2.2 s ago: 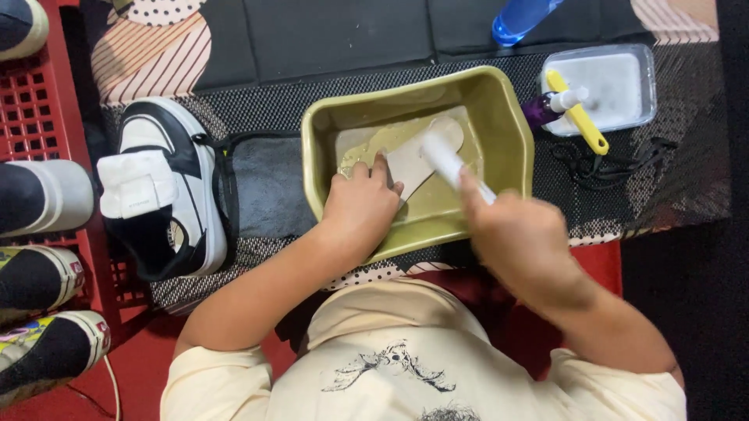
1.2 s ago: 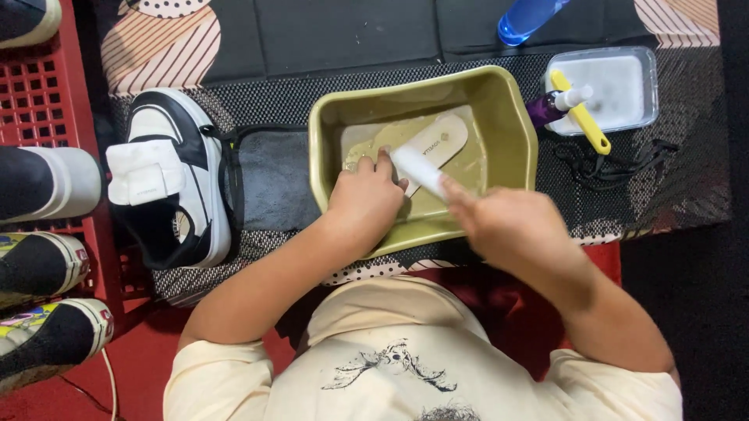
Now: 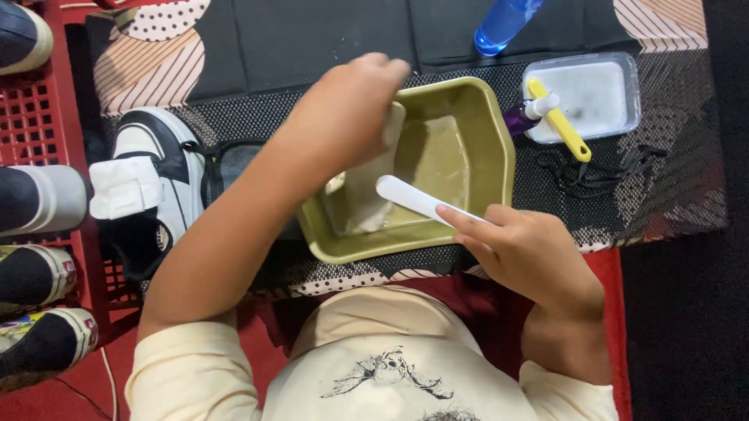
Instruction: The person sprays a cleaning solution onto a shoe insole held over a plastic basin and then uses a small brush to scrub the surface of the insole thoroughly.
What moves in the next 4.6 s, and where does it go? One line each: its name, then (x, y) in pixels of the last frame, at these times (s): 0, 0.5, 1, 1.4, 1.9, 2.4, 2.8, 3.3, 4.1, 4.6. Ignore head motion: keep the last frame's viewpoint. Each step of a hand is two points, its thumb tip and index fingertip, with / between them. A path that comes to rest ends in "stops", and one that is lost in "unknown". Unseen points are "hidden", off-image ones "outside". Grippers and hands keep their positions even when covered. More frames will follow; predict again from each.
white shoe insole: (372, 170) (390, 171) (420, 174) (410, 182) (417, 164) (417, 164) (415, 171) (413, 167) (410, 172) (413, 166)
white scrub brush: (440, 210) (484, 192) (434, 204) (459, 188) (421, 206) (421, 200) (447, 187) (417, 204) (469, 171) (418, 203)
left hand: (382, 115)/(389, 99) (339, 167)/(342, 147) (351, 195)/(352, 188) (349, 194)/(352, 209) (356, 196)/(362, 203) (359, 196)/(366, 208) (355, 201)/(363, 212) (355, 200)/(360, 215) (352, 194)/(359, 208) (353, 193)/(358, 209)
right hand: (465, 236)/(443, 208) (504, 221)/(489, 185) (452, 224)/(442, 191) (462, 207)/(444, 186) (438, 220)/(423, 201) (442, 213)/(424, 192) (463, 199)/(449, 177) (452, 222)/(425, 200) (466, 199)/(460, 172) (430, 212)/(443, 216)

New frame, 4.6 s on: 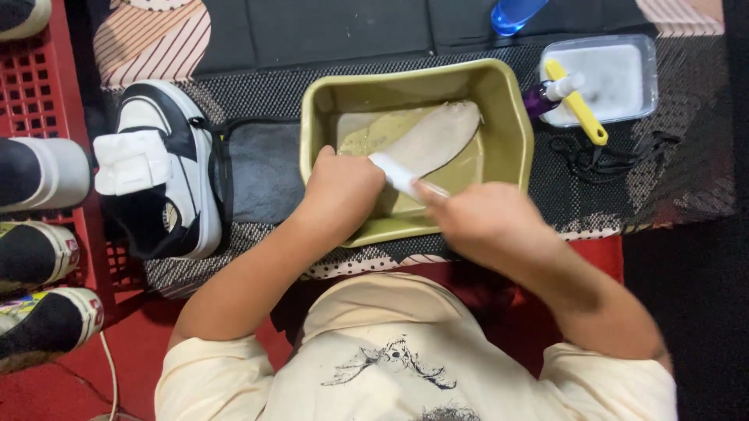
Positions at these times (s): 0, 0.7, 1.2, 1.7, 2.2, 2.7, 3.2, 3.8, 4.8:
white shoe insole: (419, 150) (419, 154) (406, 160) (404, 154) (400, 160) stops
white scrub brush: (424, 188) (436, 191) (484, 156) (431, 190) (470, 161) (456, 181) (454, 195) (456, 191) (482, 154)
right hand: (437, 197)/(448, 202) (463, 210)/(445, 183) (492, 184)/(473, 154) (459, 215)/(431, 190) (472, 187)/(454, 159) (470, 194)/(458, 171) (484, 209)/(466, 195) (483, 203)/(459, 180) (480, 185)/(474, 167)

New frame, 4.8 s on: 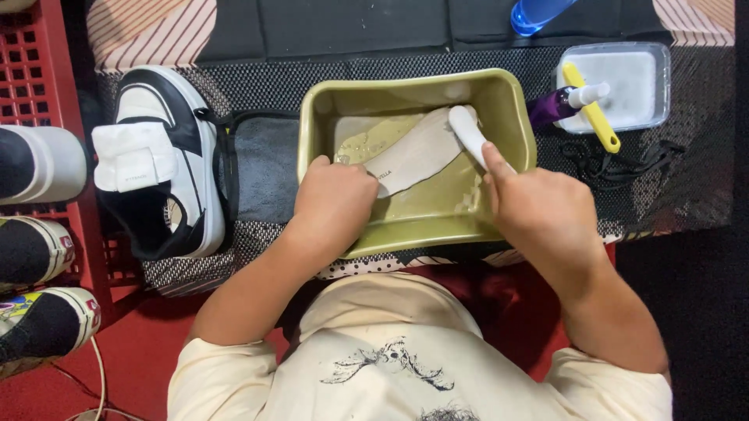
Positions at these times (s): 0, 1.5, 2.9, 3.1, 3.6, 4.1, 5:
white shoe insole: (408, 160) (415, 174) (403, 164) stops
white scrub brush: (489, 158) (498, 181) (441, 187) (454, 170) (453, 168) (453, 183) (626, 121)
left hand: (360, 191)/(361, 198) (392, 228)/(403, 232) (378, 211)/(386, 209) (372, 211)/(379, 212) (372, 214)/(368, 220) (372, 216)/(373, 218) (367, 229)/(377, 210)
right hand: (486, 189)/(480, 170) (505, 212)/(494, 172) (451, 204)/(443, 179) (453, 193)/(447, 169) (455, 188)/(447, 170) (461, 203)/(450, 178) (623, 137)/(638, 125)

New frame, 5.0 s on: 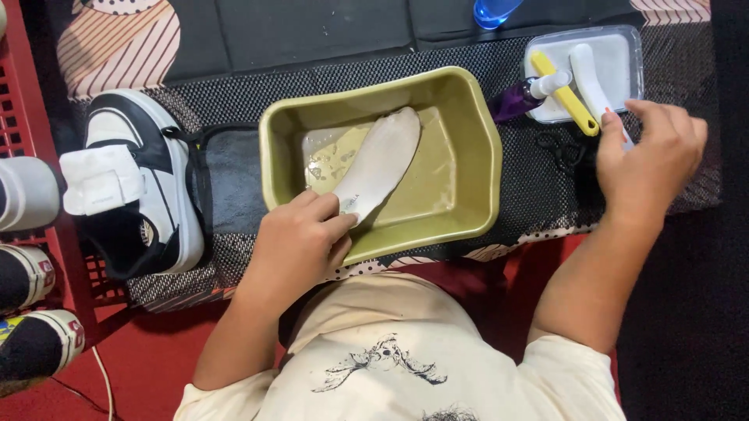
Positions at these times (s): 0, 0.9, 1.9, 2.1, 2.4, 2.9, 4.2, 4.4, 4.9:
small yellow brush: (565, 95) (600, 86) (593, 96) (646, 108) (451, 167) (389, 189) (409, 141) stops
right hand: (607, 120)/(621, 106) (598, 118)/(611, 85) (599, 121)/(607, 94) (632, 139)/(638, 114) (478, 187)/(460, 157) (428, 186)/(381, 165) (427, 170)/(384, 147) stops

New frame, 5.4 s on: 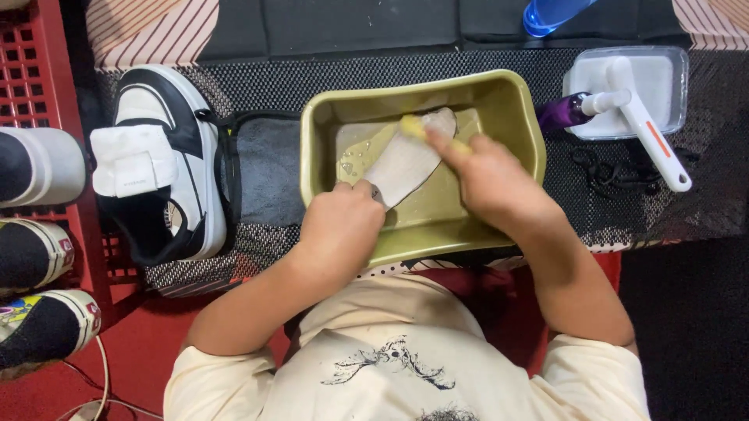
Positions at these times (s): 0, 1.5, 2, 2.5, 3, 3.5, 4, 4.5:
white shoe insole: (403, 164) (405, 162) (402, 163) (404, 163) (371, 185) (376, 181) stops
small yellow brush: (444, 139) (446, 137) (438, 140) (451, 139) (454, 152) (408, 179) (401, 164) (392, 172)
left hand: (350, 229)/(358, 214) (352, 226)/(360, 215) (348, 227)/(357, 216) (351, 225)/(359, 216) (379, 251)/(379, 237) (394, 233)/(397, 220) (392, 234)/(403, 220) (395, 235)/(407, 223)
right hand: (453, 175)/(416, 146) (458, 174)/(417, 144) (455, 179)/(412, 148) (463, 181)/(425, 152) (469, 176)/(438, 137) (430, 179)/(397, 173) (422, 177)/(383, 170) (415, 164)/(376, 156)

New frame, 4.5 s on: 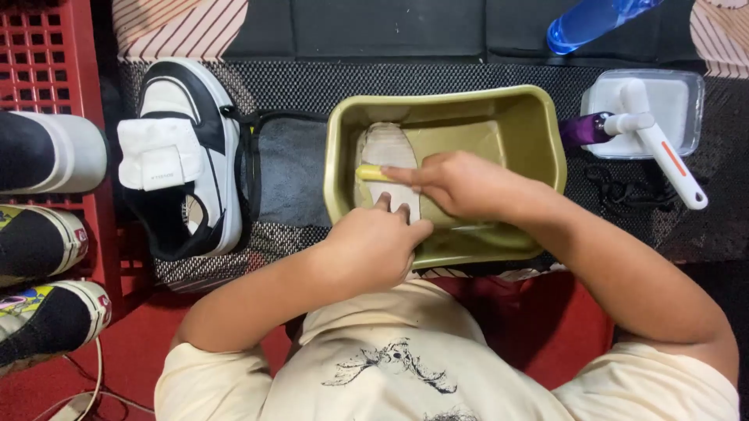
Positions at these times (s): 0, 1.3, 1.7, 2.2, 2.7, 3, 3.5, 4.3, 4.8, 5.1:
small yellow brush: (404, 177) (412, 181) (439, 151) (436, 158) (429, 153) (423, 151) (432, 145) (422, 155) (424, 137) (426, 140)
left hand: (406, 240)/(416, 229) (406, 240)/(412, 229) (404, 246)/(411, 238) (411, 247)/(414, 227) (427, 241)/(401, 217) (425, 238)/(399, 216) stops
right hand: (428, 170)/(389, 160) (431, 180)/(428, 162) (451, 162)/(470, 157) (446, 165)/(457, 159) (437, 163)/(441, 152) (431, 173)/(430, 155) (440, 162)/(444, 149) (435, 152)/(443, 139) (434, 153)/(438, 142) (433, 161)/(439, 151)

